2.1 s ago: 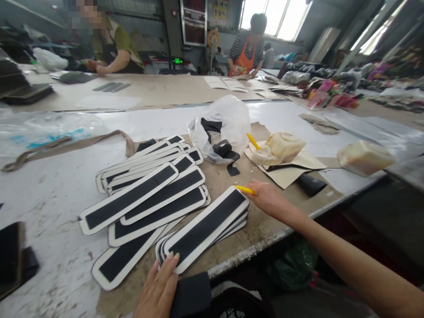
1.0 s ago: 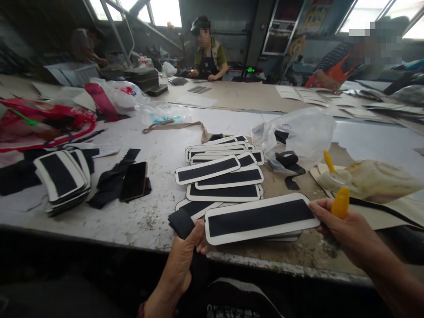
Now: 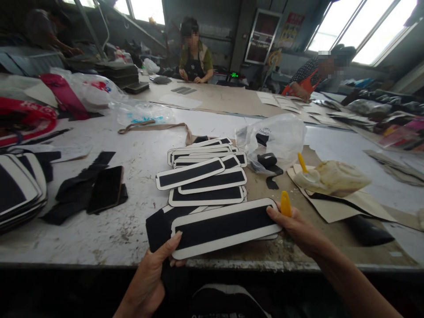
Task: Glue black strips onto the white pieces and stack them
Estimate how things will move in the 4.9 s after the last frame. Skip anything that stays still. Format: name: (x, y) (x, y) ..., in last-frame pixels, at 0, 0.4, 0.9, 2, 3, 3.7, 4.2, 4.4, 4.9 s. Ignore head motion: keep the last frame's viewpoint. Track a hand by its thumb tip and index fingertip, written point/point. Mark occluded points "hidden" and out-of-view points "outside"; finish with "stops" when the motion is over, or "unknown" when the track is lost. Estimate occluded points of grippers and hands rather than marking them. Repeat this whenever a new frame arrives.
yellow-handled glue brush: (286, 212) (277, 198) (298, 197) (245, 222) (274, 235) (254, 243) (249, 230) (252, 225) (313, 217)
bunch of black strips: (161, 237) (159, 229) (163, 223) (190, 228) (189, 230) (188, 230) (187, 231) (186, 231) (181, 228)
white rounded piece with black strip: (227, 228) (221, 216) (194, 180) stops
left hand: (185, 233)/(178, 234) (182, 221)/(170, 234) (194, 225)/(183, 225) (207, 234)/(202, 248) (207, 236)/(199, 254) (207, 236)/(202, 255) (204, 237)/(201, 253) (204, 236)/(200, 253) (205, 233)/(197, 240)
right hand: (265, 208)/(272, 221) (260, 192)/(265, 207) (295, 183)/(279, 197) (237, 219)/(238, 221) (266, 228)/(259, 223) (246, 238)/(240, 235) (235, 227)/(236, 226) (243, 222)/(245, 223) (299, 211)/(299, 213)

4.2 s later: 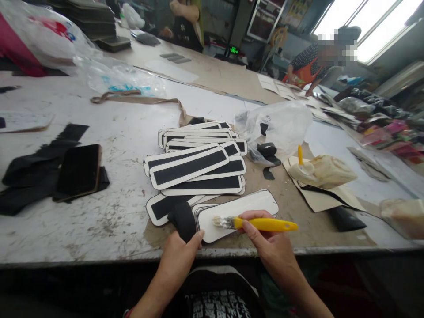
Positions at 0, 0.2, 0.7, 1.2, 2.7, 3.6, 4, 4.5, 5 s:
yellow-handled glue brush: (255, 224) (257, 219) (319, 212) (239, 233) (219, 205) (228, 204) (275, 198) (269, 196) (267, 196)
bunch of black strips: (184, 223) (183, 222) (176, 219) (197, 252) (182, 226) (189, 219) (189, 217) (190, 215) (189, 214)
left hand: (204, 229)/(199, 246) (203, 228)/(197, 245) (204, 225)/(194, 231) (225, 252)/(228, 277) (202, 225)/(199, 231) (208, 221)/(201, 233) (211, 220)/(201, 242) stops
right hand: (241, 222)/(240, 220) (248, 216)/(247, 216) (305, 206)/(303, 207) (213, 250)/(221, 249) (214, 214)/(217, 219) (226, 216)/(228, 214) (268, 201)/(270, 205) (262, 198)/(269, 197) (260, 199)/(266, 198)

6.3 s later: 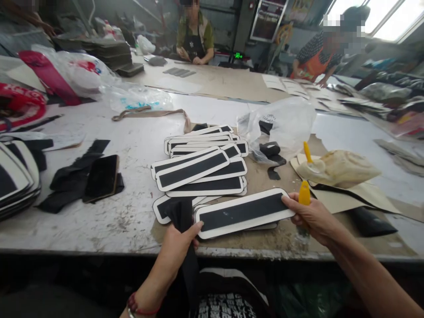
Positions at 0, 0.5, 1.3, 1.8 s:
yellow-handled glue brush: (304, 203) (299, 207) (275, 207) (268, 198)
bunch of black strips: (182, 221) (166, 226) (148, 222) (148, 212)
white rounded piece: (244, 213) (232, 218) (213, 215) (208, 206)
black fabric strip: (244, 213) (234, 215) (214, 214) (209, 208)
left hand: (204, 220)/(195, 222) (189, 221)/(183, 221) (167, 216)/(165, 228) (172, 210)/(161, 223)
right hand: (281, 197)/(286, 203) (279, 201)/(283, 208) (259, 198)/(261, 207) (251, 190)/(258, 202)

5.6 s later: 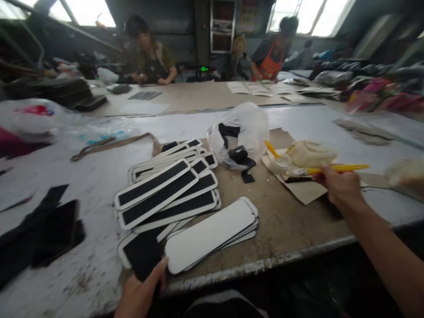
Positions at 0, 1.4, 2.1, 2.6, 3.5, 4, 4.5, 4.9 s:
yellow-handled glue brush: (331, 170) (243, 222) (254, 221) (215, 244) (259, 231) (202, 261) (164, 281) (211, 253)
bunch of black strips: hidden (144, 264) (144, 267) (142, 269) (139, 272) (102, 307) (112, 317) outside
black fabric strip: hidden hidden hidden hidden hidden hidden (140, 287) (181, 283)
right hand: (313, 163)/(314, 168) (234, 219)/(239, 220) (246, 220)/(242, 220) (209, 242)/(210, 244) (251, 228)/(250, 224) (180, 272)/(186, 269) (126, 297)/(157, 285) (183, 248)/(202, 242)

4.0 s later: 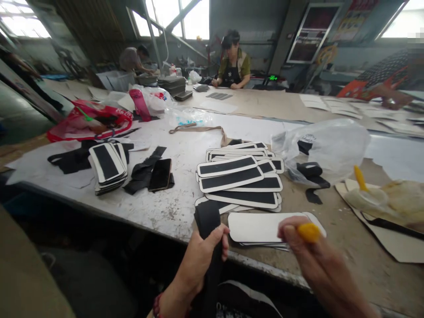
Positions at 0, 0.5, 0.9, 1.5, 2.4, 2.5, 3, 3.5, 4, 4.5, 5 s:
yellow-handled glue brush: (306, 232) (264, 232) (307, 233) (272, 218) (245, 214) (245, 215) (322, 219) (309, 218) (307, 217) (321, 217) (345, 226)
bunch of black strips: (209, 227) (219, 235) (233, 254) (214, 218) (216, 215) (218, 215) (220, 214) (222, 214) (223, 214) (223, 216) (215, 217)
black fabric strip: hidden (239, 227) (266, 243) (276, 240) (266, 232) (267, 234) (270, 227) (265, 229) (263, 230) (265, 228) (274, 227)
left hand: (226, 223)/(228, 232) (244, 241)/(245, 244) (256, 263)/(256, 271) (235, 226)/(228, 226) (235, 221)/(230, 229) (236, 222)/(231, 231) (238, 224)/(231, 233) (240, 226)/(231, 235) (239, 225)/(232, 238) (241, 224)/(233, 238) (235, 225)/(229, 225)
right hand: (286, 230)/(280, 233) (241, 226)/(250, 233) (283, 217)/(289, 223) (261, 228)/(273, 236) (240, 220)/(245, 222) (240, 221)/(245, 223) (310, 225)/(316, 232) (303, 223)/(309, 223) (299, 222)/(307, 223) (313, 217)/(316, 221) (317, 218)/(327, 226)

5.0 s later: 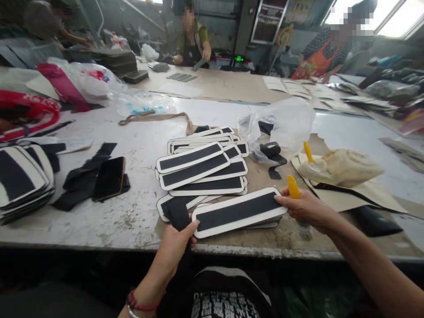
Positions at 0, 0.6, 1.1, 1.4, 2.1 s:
yellow-handled glue brush: (296, 199) (284, 208) (277, 209) (271, 199) (266, 196)
bunch of black strips: (178, 216) (152, 226) (147, 224) (146, 215) (174, 214)
white rounded piece: (239, 212) (219, 218) (214, 218) (211, 206) (196, 168)
black fabric strip: (239, 212) (220, 217) (215, 218) (212, 206) (196, 168)
left hand: (200, 220)/(195, 221) (175, 219)/(172, 215) (172, 216)/(168, 210) (168, 206)/(167, 210) (196, 216)/(192, 227)
right hand: (274, 196)/(283, 201) (262, 203)/(271, 210) (257, 204)/(266, 213) (251, 190)/(259, 199) (267, 175)/(254, 194)

